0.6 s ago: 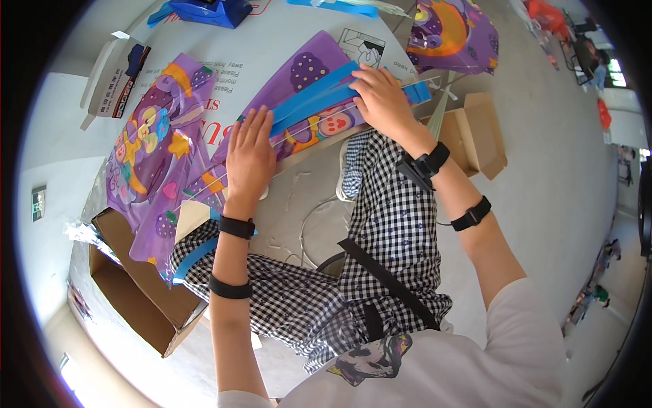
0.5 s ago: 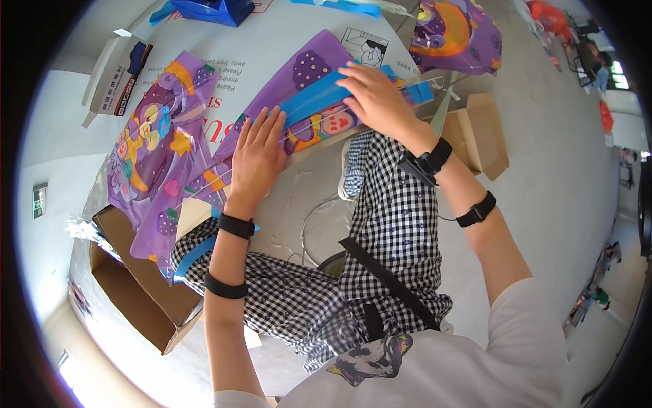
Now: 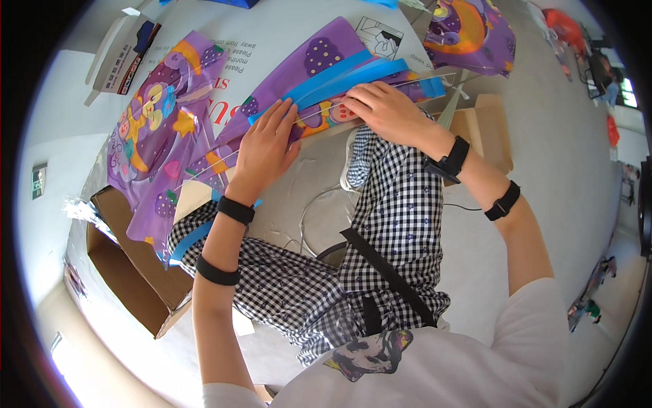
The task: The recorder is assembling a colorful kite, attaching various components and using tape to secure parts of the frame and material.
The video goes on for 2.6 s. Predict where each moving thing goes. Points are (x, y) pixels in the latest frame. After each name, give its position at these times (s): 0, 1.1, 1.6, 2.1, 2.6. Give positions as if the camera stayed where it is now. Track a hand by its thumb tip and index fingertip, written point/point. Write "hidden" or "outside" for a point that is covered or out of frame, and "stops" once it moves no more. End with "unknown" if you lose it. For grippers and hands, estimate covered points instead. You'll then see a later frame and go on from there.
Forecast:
purple cartoon kite with blue tails: (318, 92) (311, 86) (309, 87) (303, 89) (299, 89)
left hand: (296, 141)/(295, 106) (288, 114)/(287, 104) (274, 107)/(275, 93) (263, 110)/(258, 107) (253, 113)/(245, 113)
right hand: (366, 118)/(346, 101) (357, 80)/(352, 74) (348, 73)/(345, 63) (349, 68)/(345, 61) (348, 62)/(349, 58)

